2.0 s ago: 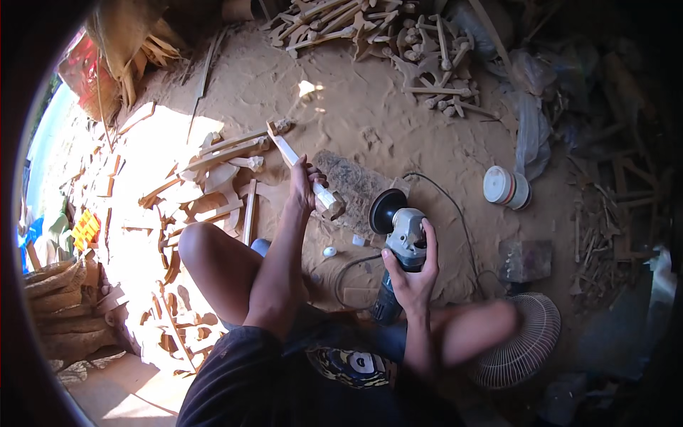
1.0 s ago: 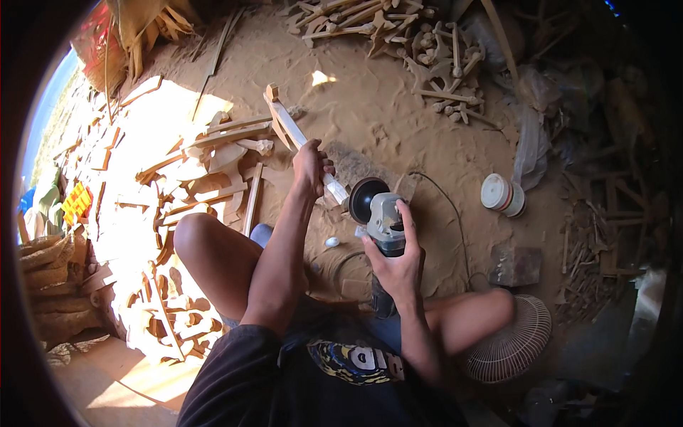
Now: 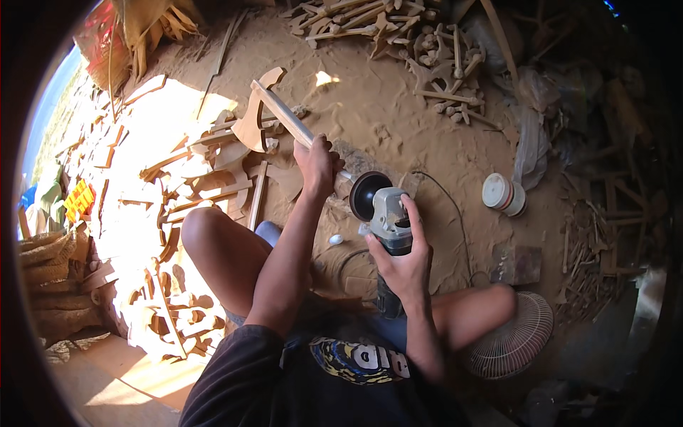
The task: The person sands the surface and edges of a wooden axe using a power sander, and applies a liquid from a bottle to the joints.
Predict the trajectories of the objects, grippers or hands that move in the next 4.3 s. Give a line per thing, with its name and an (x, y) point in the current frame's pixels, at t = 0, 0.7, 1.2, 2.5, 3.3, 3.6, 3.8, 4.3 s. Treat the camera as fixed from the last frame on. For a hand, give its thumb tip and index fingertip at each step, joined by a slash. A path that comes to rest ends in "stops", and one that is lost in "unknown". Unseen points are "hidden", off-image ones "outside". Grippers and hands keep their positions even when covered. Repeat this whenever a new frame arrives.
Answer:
wooden axe: (296, 128) (292, 131) (311, 123) (290, 146) (294, 159) stops
power sander: (390, 230) (389, 226) (418, 237) (406, 230) (389, 220) stops
left hand: (325, 137)/(313, 137) (318, 140)/(308, 141) (319, 140)/(308, 144) (314, 147)/(315, 149) (314, 157)/(316, 155) stops
right hand: (373, 238)/(403, 197) (372, 235)/(402, 195) (407, 234)/(436, 208) (389, 242)/(426, 207) (370, 230)/(401, 191) (372, 226)/(407, 187) (371, 229)/(404, 191) (371, 230)/(405, 195)

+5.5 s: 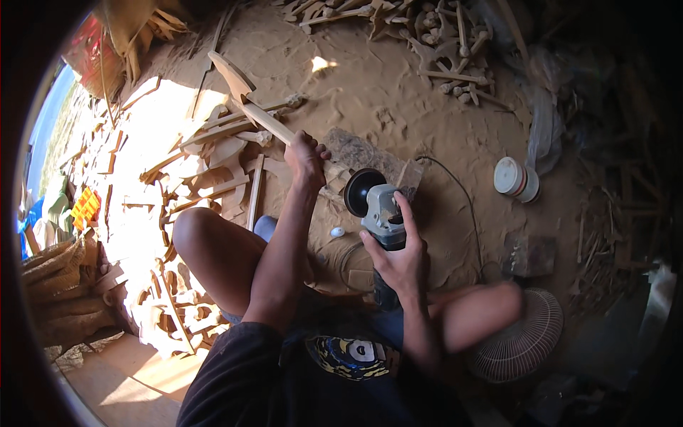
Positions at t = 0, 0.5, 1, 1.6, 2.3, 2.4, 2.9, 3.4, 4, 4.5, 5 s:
wooden axe: (276, 128) (274, 128) (272, 122) (278, 113) (274, 108) (273, 108) (274, 128) (276, 125) (288, 127) (298, 124) (295, 126)
power sander: (384, 226) (386, 227) (396, 231) (387, 230) (404, 231) (411, 229) (406, 232) (386, 227) (393, 224) (374, 211) (378, 211)
left hand: (307, 134)/(304, 142) (308, 134)/(304, 140) (305, 131)/(300, 138) (315, 126)/(312, 136) (312, 127)/(310, 130) (305, 121)/(306, 120) (303, 131)/(300, 134) (310, 134)/(311, 136) (327, 143)/(324, 143) (335, 144)/(332, 144) (333, 144)/(331, 144)
right hand: (367, 234)/(397, 193) (370, 235)/(402, 196) (380, 237)/(413, 199) (370, 236)/(400, 194) (386, 233)/(417, 197) (395, 233)/(426, 198) (393, 234)/(422, 203) (370, 233)/(396, 195) (380, 228)/(405, 199) (361, 207)/(383, 179) (365, 210)/(386, 182)

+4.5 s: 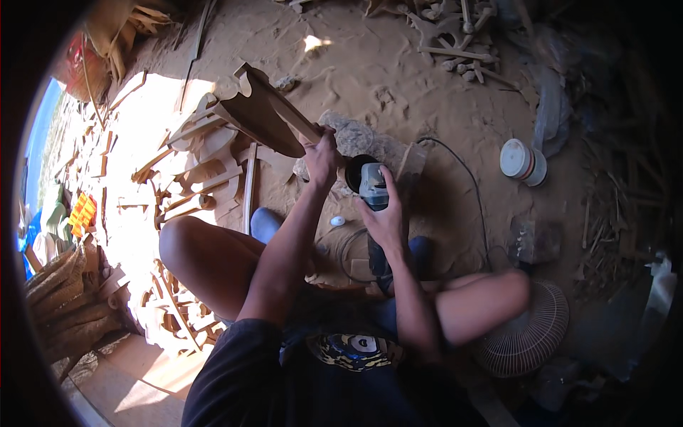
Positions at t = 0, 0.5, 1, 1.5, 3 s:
wooden axe: (286, 111) (284, 113) (292, 112) (296, 111) (293, 132)
left hand: (329, 130)/(325, 131) (327, 130)/(324, 131) (335, 133)/(332, 132) (338, 134)/(333, 130) (298, 115)/(287, 118)

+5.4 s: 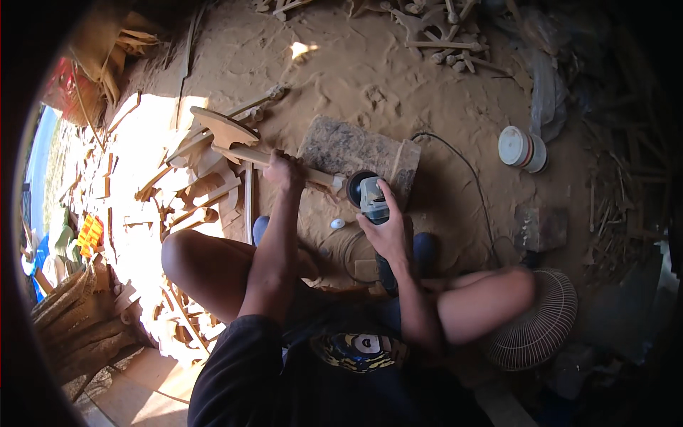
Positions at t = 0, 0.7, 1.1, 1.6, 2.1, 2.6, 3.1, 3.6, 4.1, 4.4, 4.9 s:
wooden axe: (267, 160) (268, 157) (268, 157) (267, 155) (259, 153) (217, 100) (202, 134) (253, 158) (234, 217) (135, 182) (163, 128)
power sander: (376, 213) (370, 213) (375, 211) (369, 213) (388, 210) (391, 207) (408, 207) (431, 232) (429, 252) (403, 237) (366, 200)
left hand: (278, 150)/(281, 156) (280, 148)/(283, 154) (279, 147)/(282, 153) (281, 146)/(284, 152) (274, 145)/(274, 150) (243, 92)/(240, 102) (214, 115)/(218, 125) (257, 153)/(246, 179) (241, 202)/(230, 233) (138, 150)/(141, 162) (148, 95)/(151, 110)
right hand: (363, 215)/(381, 181) (358, 214)/(378, 179) (363, 212)/(383, 179) (358, 216)/(377, 181) (374, 211)/(404, 177) (407, 182)/(385, 185) (430, 187)/(403, 182) (453, 214)/(427, 203) (462, 228)/(424, 207) (425, 217)/(380, 211) (381, 196)/(364, 200)

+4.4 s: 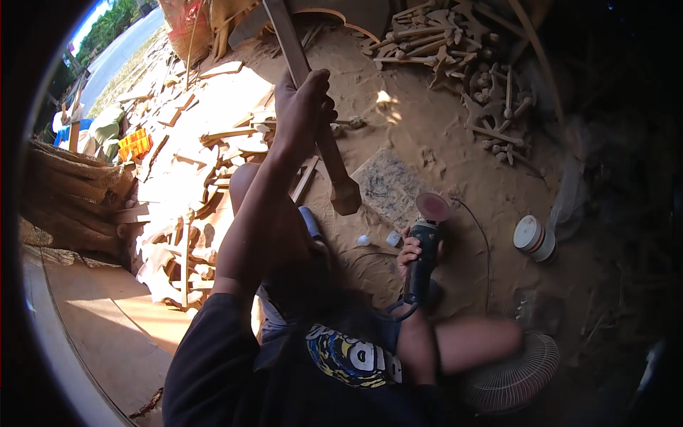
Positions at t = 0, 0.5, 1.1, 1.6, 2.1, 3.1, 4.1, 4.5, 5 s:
wooden axe: (306, 85) (309, 82) (321, 77) (315, 78) (308, 76) (316, 72) (308, 87) (299, 91) (296, 90)
power sander: (424, 248) (398, 205) (403, 194) (404, 179) stops
small white glue bottle: (363, 240) (363, 240) (363, 240) (363, 240) (363, 240) (363, 240) (363, 240) (363, 240) (371, 220)
left hand: (327, 72)/(317, 80) (314, 57)/(308, 67) (318, 47)/(319, 53) (313, 49)/(312, 55) (306, 50)/(306, 59) (326, 64)/(320, 71) (314, 73)/(307, 84) (297, 73)/(293, 83) (295, 72)/(290, 85)
right hand: (443, 244)/(410, 227) (415, 217)/(399, 218) (401, 220)/(422, 211) (348, 223)/(350, 226) (345, 222)/(346, 224) (359, 158)/(366, 132) (371, 166)/(375, 150) (364, 257)/(378, 242) (363, 221)/(373, 215)

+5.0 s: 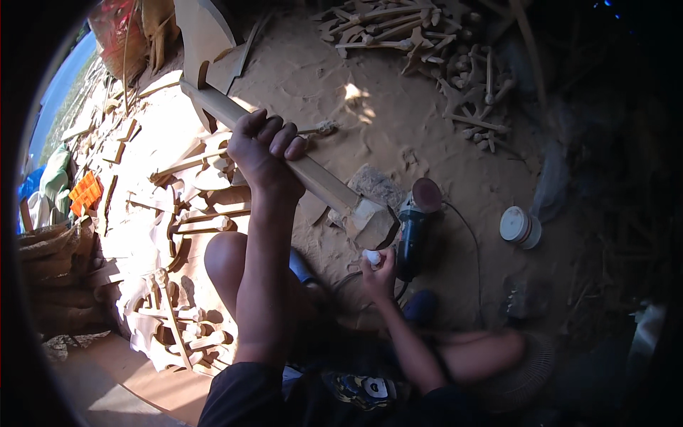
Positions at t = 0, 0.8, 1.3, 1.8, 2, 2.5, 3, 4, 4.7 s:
wooden axe: (267, 141) (275, 135) (279, 131) (280, 132) (272, 138) (266, 138) (265, 136) (349, 168) (385, 197)
power sander: (414, 228) (414, 228) (414, 228) (414, 228) (414, 228) (414, 228) (414, 228) (452, 283) (474, 307)
small white glue bottle: (371, 257) (434, 219) (436, 219) (440, 232) (435, 239) (356, 252) (345, 254) (345, 254) hidden
right hand: (362, 259)/(372, 250) (448, 231)/(439, 206) (449, 232)/(440, 206) (451, 242)/(448, 220) (442, 242)/(449, 224) (350, 257)/(358, 247) (364, 270)/(369, 255) (435, 275)/(433, 263) (448, 300)/(455, 288)

